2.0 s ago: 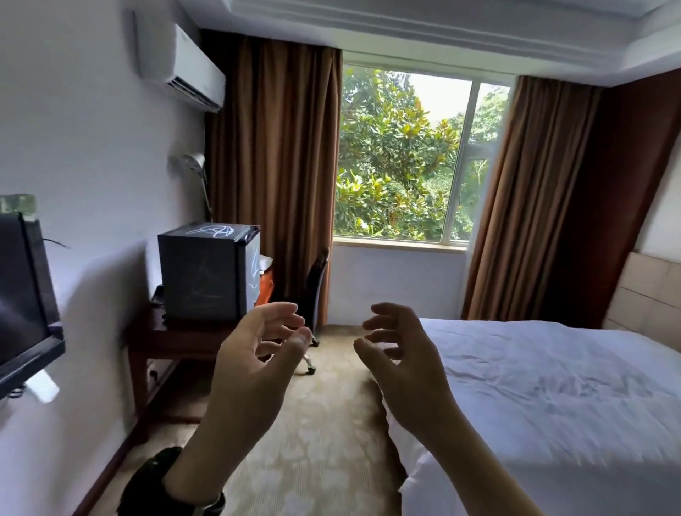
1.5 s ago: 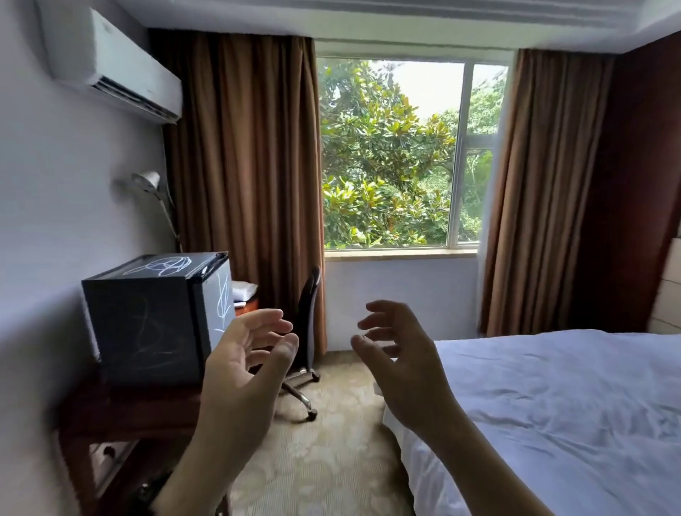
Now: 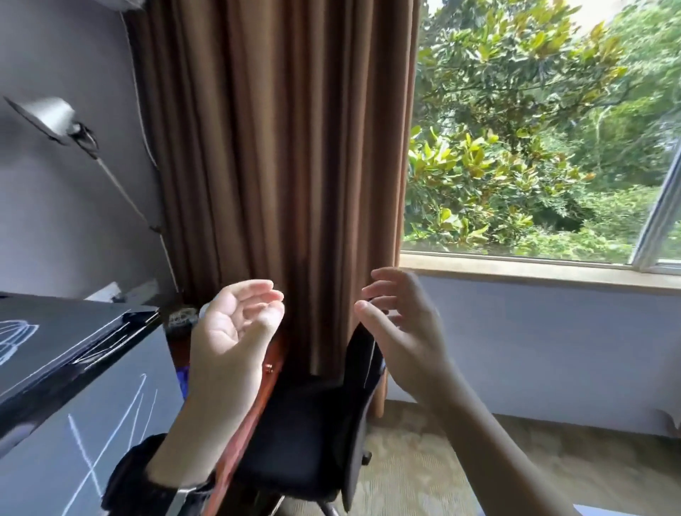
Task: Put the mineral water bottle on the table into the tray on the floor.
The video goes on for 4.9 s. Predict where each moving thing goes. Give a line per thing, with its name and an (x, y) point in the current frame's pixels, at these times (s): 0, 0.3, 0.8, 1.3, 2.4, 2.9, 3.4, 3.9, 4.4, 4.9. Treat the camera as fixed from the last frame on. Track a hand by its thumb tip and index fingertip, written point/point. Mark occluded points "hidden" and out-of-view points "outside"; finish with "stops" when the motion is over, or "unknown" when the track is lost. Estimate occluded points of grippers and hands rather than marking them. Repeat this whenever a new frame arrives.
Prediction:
clear white-capped water bottle: hidden hidden hidden (165, 353) (176, 333) (152, 229) hidden hidden hidden hidden
clear white-capped water bottle: hidden hidden hidden (156, 343) (151, 320) (156, 185) hidden hidden hidden hidden
left hand: (275, 306)/(276, 285) (224, 256)/(222, 249) (177, 272)/(173, 272) (207, 338)/(172, 342) (187, 329)/(159, 326) (159, 200)/(118, 188) unknown
right hand: (356, 302)/(366, 277) (306, 256)/(311, 241) (228, 261)/(230, 252) (181, 321)/(178, 315) (144, 316)/(142, 315) (110, 151)/(113, 157) unknown

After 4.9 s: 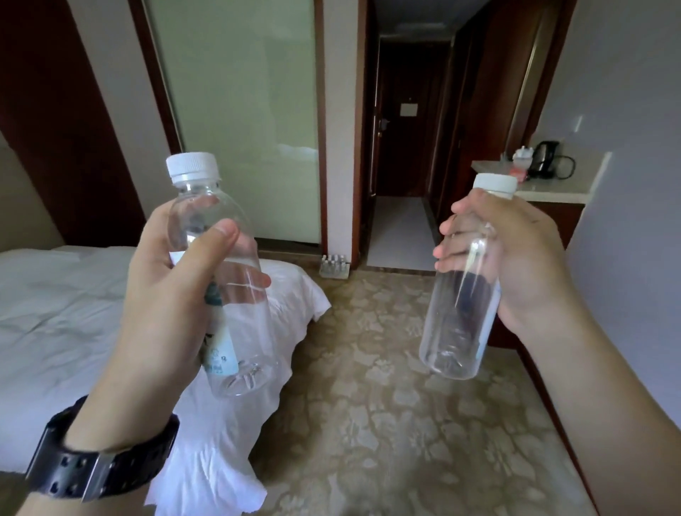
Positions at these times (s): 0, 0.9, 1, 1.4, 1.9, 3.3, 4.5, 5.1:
clear white-capped water bottle: (221, 281) (336, 160) (340, 153) (339, 142) (336, 137) (330, 199) (339, 257) (338, 248)
clear white-capped water bottle: (466, 283) (388, 160) (387, 153) (374, 145) (357, 143) (343, 203) (345, 262) (343, 254)
left hand: (228, 228)/(222, 198) (333, 147)/(338, 138) (337, 142)/(341, 131) (338, 134)/(337, 127) (337, 130)/(334, 126) (334, 211)/(328, 210) (344, 266)/(337, 268) (342, 260)/(333, 261)
right hand: (464, 194)/(451, 210) (387, 136)/(383, 139) (387, 130)/(383, 133) (373, 124)/(370, 127) (356, 129)/(355, 131) (344, 205)/(343, 203) (344, 266)/(345, 264) (344, 259)/(343, 255)

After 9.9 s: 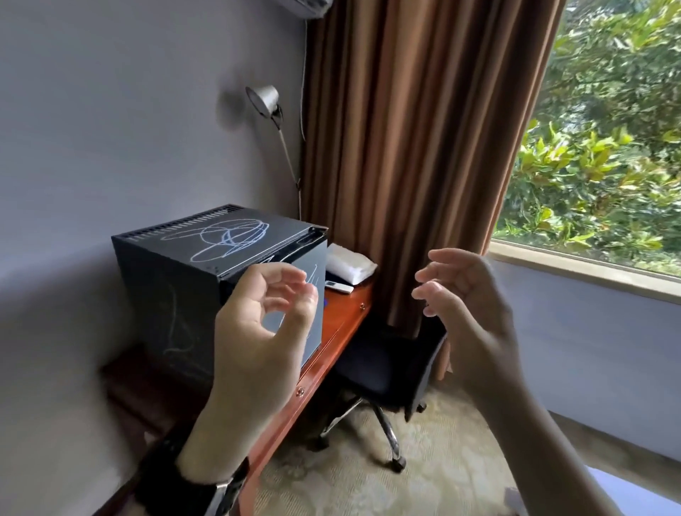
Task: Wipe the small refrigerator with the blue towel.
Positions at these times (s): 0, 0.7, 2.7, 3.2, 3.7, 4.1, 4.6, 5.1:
blue towel: (325, 301) (325, 301) (305, 266) (301, 196) (272, 186) (270, 170) (272, 130) (266, 137)
left hand: (307, 289)/(307, 281) (321, 209)/(318, 209) (292, 217)/(284, 217) (296, 184)/(282, 182) (287, 167)/(279, 163) (252, 116)/(258, 116) (246, 60)/(252, 62) (250, 100)/(256, 73)
right hand: (431, 283)/(424, 256) (360, 202)/(353, 194) (312, 253)/(313, 251) (307, 165)/(310, 164) (280, 133)/(281, 134) (282, 124)/(281, 110) (293, 117)/(291, 85) (278, 126)/(283, 120)

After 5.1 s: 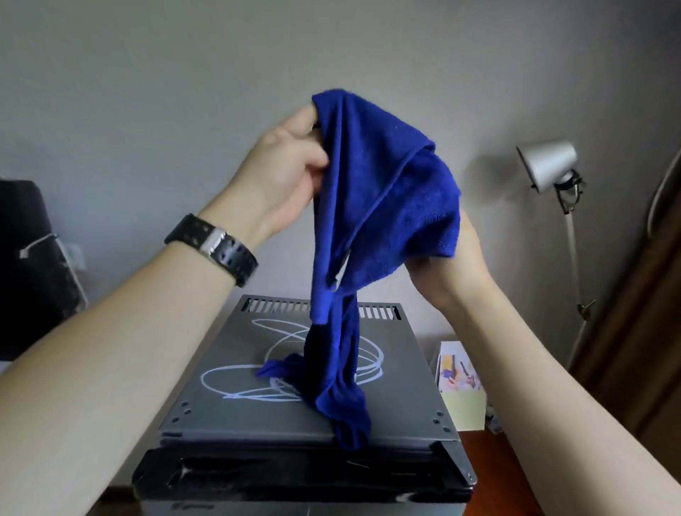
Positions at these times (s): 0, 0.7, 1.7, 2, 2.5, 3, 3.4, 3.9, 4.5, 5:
blue towel: (367, 239) (393, 329) (400, 258) (389, 231) (396, 347) (380, 416) (376, 366) (315, 386) (388, 404) (243, 397)
left hand: (324, 169)/(352, 116) (388, 252)/(397, 259) (314, 140)/(331, 140) (304, 126)/(310, 118) (385, 206)/(385, 186) (320, 390)/(321, 382) (154, 435)/(149, 408) (202, 421)/(200, 409) (190, 417)/(191, 407) (158, 425)/(166, 400)
right hand: (402, 222)/(404, 211) (445, 252)/(427, 262) (533, 159)/(523, 136) (504, 206)/(497, 149) (412, 254)/(409, 213) (348, 379)/(339, 356) (344, 337)/(358, 323) (251, 384)/(275, 340) (349, 378)/(367, 353) (166, 397)/(198, 359)

